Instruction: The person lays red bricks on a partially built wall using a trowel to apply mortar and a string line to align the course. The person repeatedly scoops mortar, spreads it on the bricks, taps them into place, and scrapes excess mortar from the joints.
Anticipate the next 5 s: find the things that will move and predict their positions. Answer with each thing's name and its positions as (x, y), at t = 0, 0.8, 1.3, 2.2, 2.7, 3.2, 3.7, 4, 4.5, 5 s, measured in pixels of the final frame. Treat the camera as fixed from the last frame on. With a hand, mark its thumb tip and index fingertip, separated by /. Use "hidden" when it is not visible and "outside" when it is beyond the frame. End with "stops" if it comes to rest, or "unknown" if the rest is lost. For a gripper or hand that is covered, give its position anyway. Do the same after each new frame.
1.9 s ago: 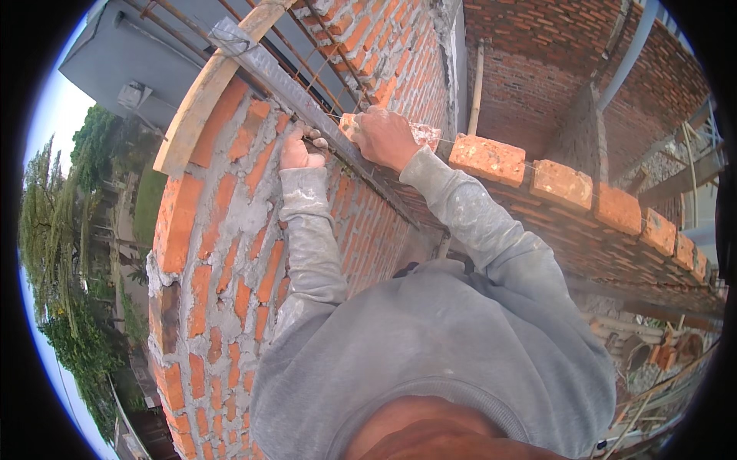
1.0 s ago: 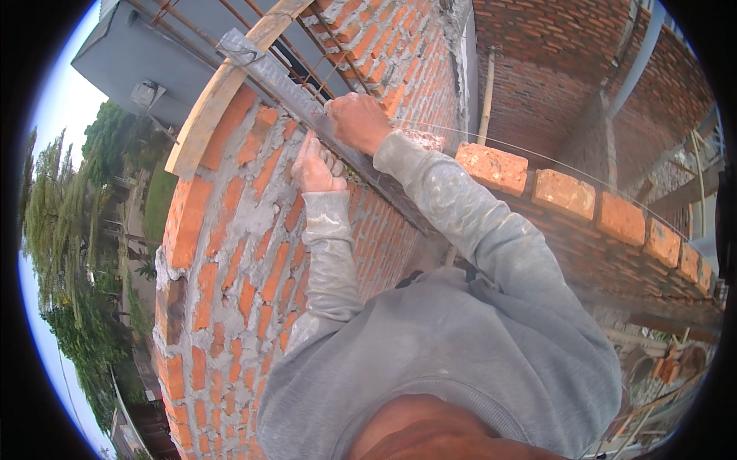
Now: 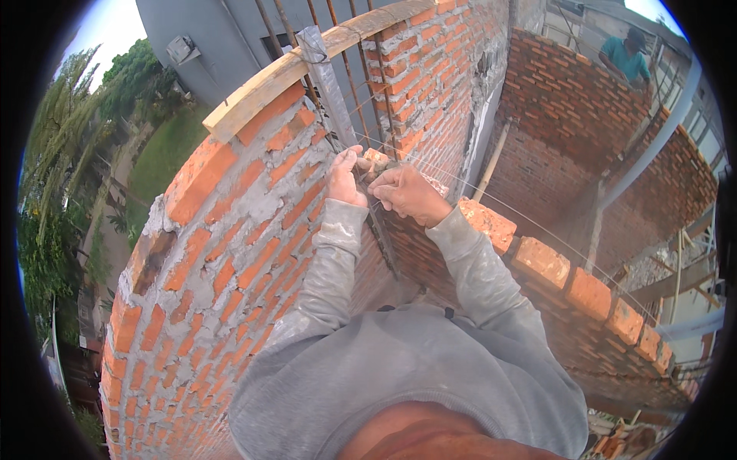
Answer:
thin white string line: (461, 179) (477, 187) (472, 186) (478, 184) (458, 175) (470, 178) (477, 183) (487, 189) (461, 175) (434, 158)
left hand: (349, 151)/(357, 146) (346, 140)/(338, 139) (350, 141)/(330, 120) (347, 143)/(348, 124) (350, 142)/(349, 125) (356, 144)/(350, 137) (356, 145)/(346, 134) (356, 146)/(346, 128) (360, 140)/(346, 121) (329, 132)/(346, 119)
right hand: (372, 191)/(371, 194) (367, 181)/(362, 184) (361, 180)/(360, 183) (382, 167)/(380, 173) (360, 202)/(356, 199) (356, 206)/(350, 202) (402, 186)/(394, 179) (419, 169)/(413, 165) (428, 137)/(429, 136) (411, 103)/(414, 99)

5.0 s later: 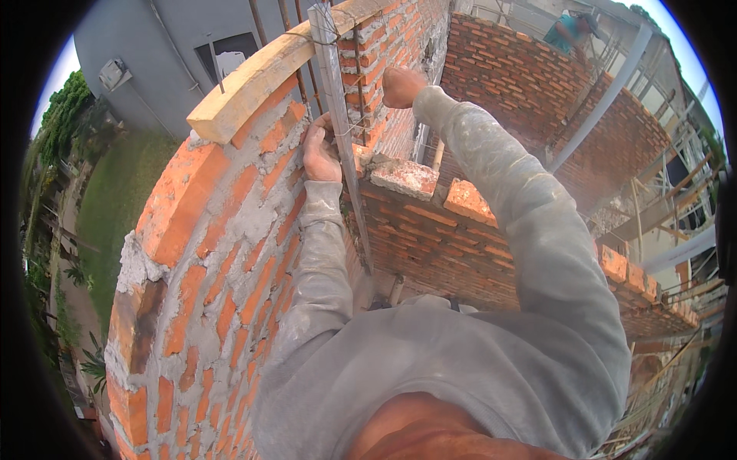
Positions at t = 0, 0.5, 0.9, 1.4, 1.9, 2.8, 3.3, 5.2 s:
thin white string line: (424, 145) (386, 135) (402, 135) (404, 135) (481, 170) (491, 177) (483, 176) (467, 167)
left hand: (315, 128)/(329, 113) (341, 135)/(339, 123) (341, 140)/(338, 128) (335, 133)/(337, 128) (335, 133)/(326, 134) (314, 133)/(311, 139) (306, 132)/(304, 138) (348, 169)/(333, 157)
right hand: (390, 92)/(392, 88) (347, 105)/(347, 95) (354, 96)/(357, 85) (366, 92)/(359, 88) (397, 203)/(401, 192) (358, 207)/(364, 199) (351, 142)/(355, 136) (339, 148)/(339, 151)

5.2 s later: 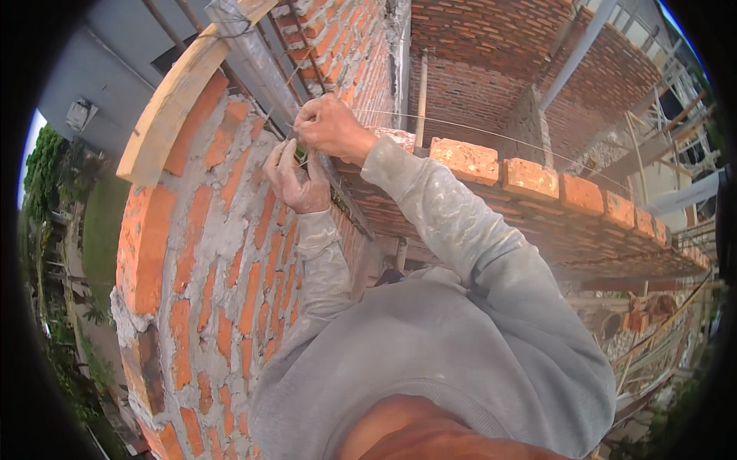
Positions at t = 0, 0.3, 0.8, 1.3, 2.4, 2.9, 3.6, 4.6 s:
thin white string line: (443, 122) (424, 113) (427, 114) (425, 113) (372, 98) (386, 109) (376, 108) (429, 114)
left hand: (312, 150)/(291, 142) (296, 151)/(277, 132) (309, 174)/(293, 163) (294, 157)/(285, 143) (280, 119)/(282, 97) (285, 102)/(297, 101) (288, 112)/(291, 106) (300, 118)/(290, 108)
right hand: (297, 131)/(297, 134) (299, 125)/(305, 133) (302, 134)/(307, 140) (314, 130)/(316, 132) (301, 84)/(300, 80) (298, 79)/(300, 73) (274, 52)/(265, 41) (293, 162)/(304, 160)

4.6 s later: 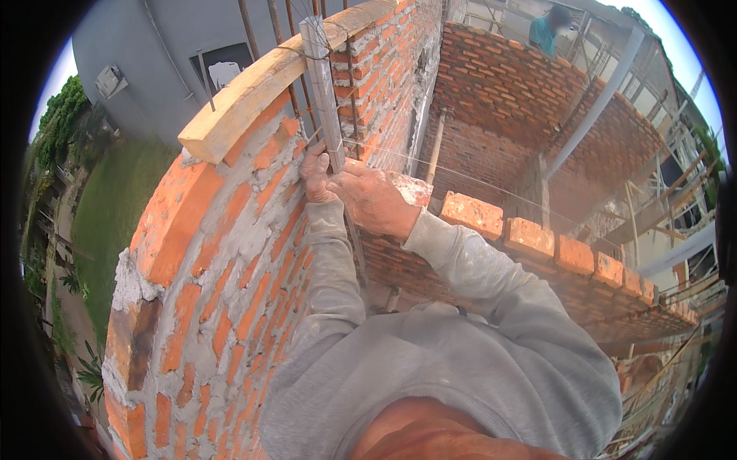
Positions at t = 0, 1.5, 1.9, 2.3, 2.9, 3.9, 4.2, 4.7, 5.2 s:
thin white string line: (451, 171) (510, 195) (457, 173) (458, 174) (461, 176) (472, 180) (501, 187) stops
left hand: (336, 153)/(328, 142) (344, 139)/(326, 126) (344, 143)/(334, 138) (340, 142)/(329, 134) (335, 148)/(322, 128) (331, 131)/(322, 124) (332, 126)/(322, 122) (337, 122)/(321, 118) (334, 118)/(307, 111)
right hand: (330, 189)/(339, 189) (323, 123)/(324, 122) (329, 141)/(338, 136) (331, 164)/(334, 164) (346, 138)/(347, 140) (391, 275)/(399, 279) (441, 335)/(444, 337) (419, 400)/(423, 402) (424, 390)/(422, 392)

